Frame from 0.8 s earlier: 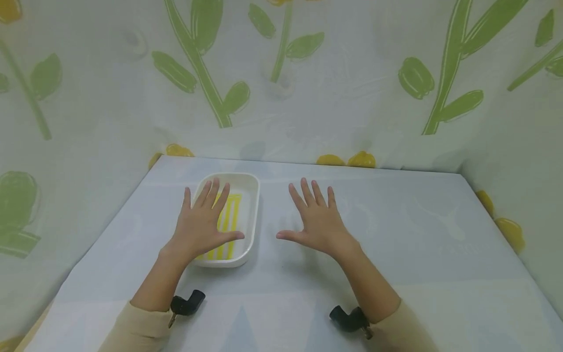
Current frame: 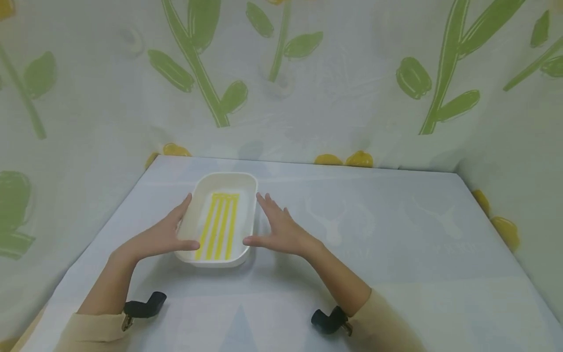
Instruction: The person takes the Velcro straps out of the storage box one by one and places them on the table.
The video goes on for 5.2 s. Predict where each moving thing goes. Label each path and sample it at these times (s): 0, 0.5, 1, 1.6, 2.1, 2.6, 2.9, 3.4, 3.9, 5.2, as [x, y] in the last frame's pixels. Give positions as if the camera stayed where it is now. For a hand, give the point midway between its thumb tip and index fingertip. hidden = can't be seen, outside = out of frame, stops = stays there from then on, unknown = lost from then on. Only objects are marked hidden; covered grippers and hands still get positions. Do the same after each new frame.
white plastic storage box: [219, 219] [218, 219] [222, 218] [232, 219] [242, 221] [251, 222] [257, 222] [268, 222] [279, 223] [314, 227]
left hand: [192, 219] [181, 224] [188, 226] [200, 227] [208, 229] [219, 230] [226, 230] [237, 230] [248, 230] [282, 232]
right hand: [249, 216] [243, 222] [247, 224] [260, 224] [271, 226] [280, 228] [286, 228] [297, 230] [309, 230] [344, 235]

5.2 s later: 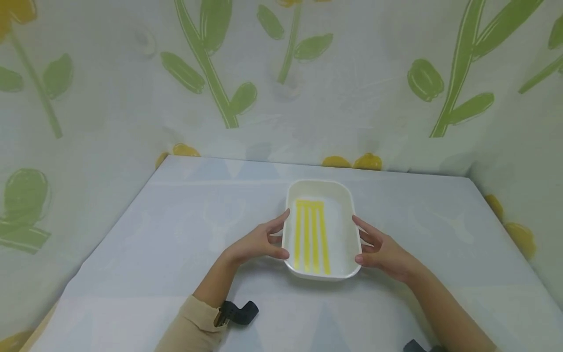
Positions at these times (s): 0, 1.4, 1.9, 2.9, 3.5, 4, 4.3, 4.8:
white plastic storage box: [321, 229] [332, 232] stops
yellow Velcro strap: [298, 234] [298, 234] [298, 234] [298, 234] [298, 234] [309, 232] [307, 226] [311, 209]
left hand: [289, 233] [297, 228] stops
right hand: [352, 238] [369, 207] [341, 183] [306, 204] [304, 212] [303, 210] [301, 201] [305, 183]

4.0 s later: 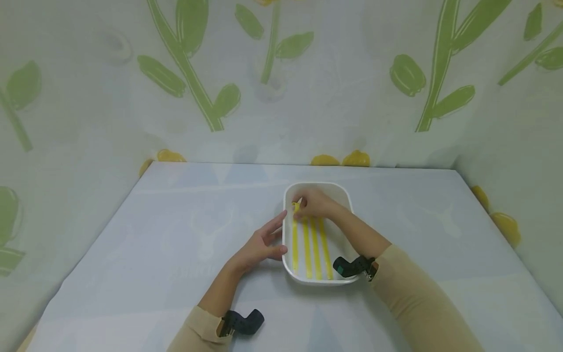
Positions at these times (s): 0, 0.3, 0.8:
yellow Velcro strap: [296, 235] [293, 229] [296, 212]
right hand: [292, 211] [290, 203] [292, 184]

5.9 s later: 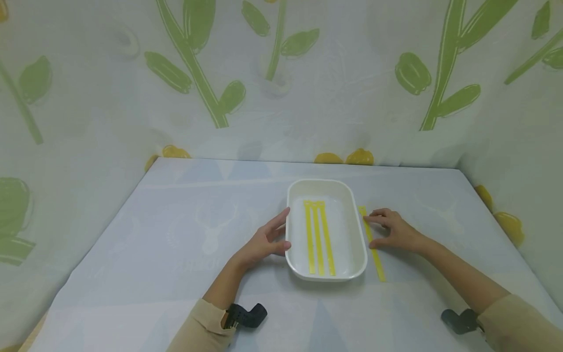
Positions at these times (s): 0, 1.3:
right hand: [367, 232] [365, 200]

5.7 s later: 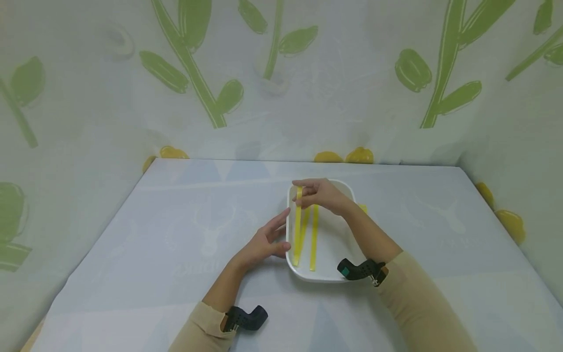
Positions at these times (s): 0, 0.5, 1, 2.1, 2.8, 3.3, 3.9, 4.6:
yellow Velcro strap: [297, 224] [297, 219] [299, 215] [303, 189] [333, 185] [361, 188] [386, 210] [389, 237]
left hand: [292, 227] [292, 227] [295, 230] [298, 237] [294, 230] stops
right hand: [292, 193] [291, 189] [289, 185] [296, 171] [325, 167] [353, 171] [379, 191] [382, 219]

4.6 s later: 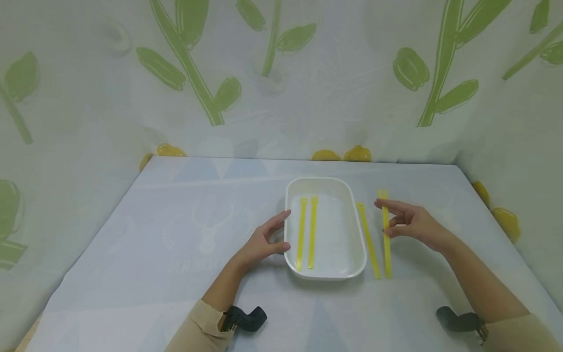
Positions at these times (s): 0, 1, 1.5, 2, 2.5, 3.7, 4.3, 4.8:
right hand: [379, 218] [378, 227] [378, 229] [376, 230] [375, 227] [355, 185] [323, 168] [305, 186]

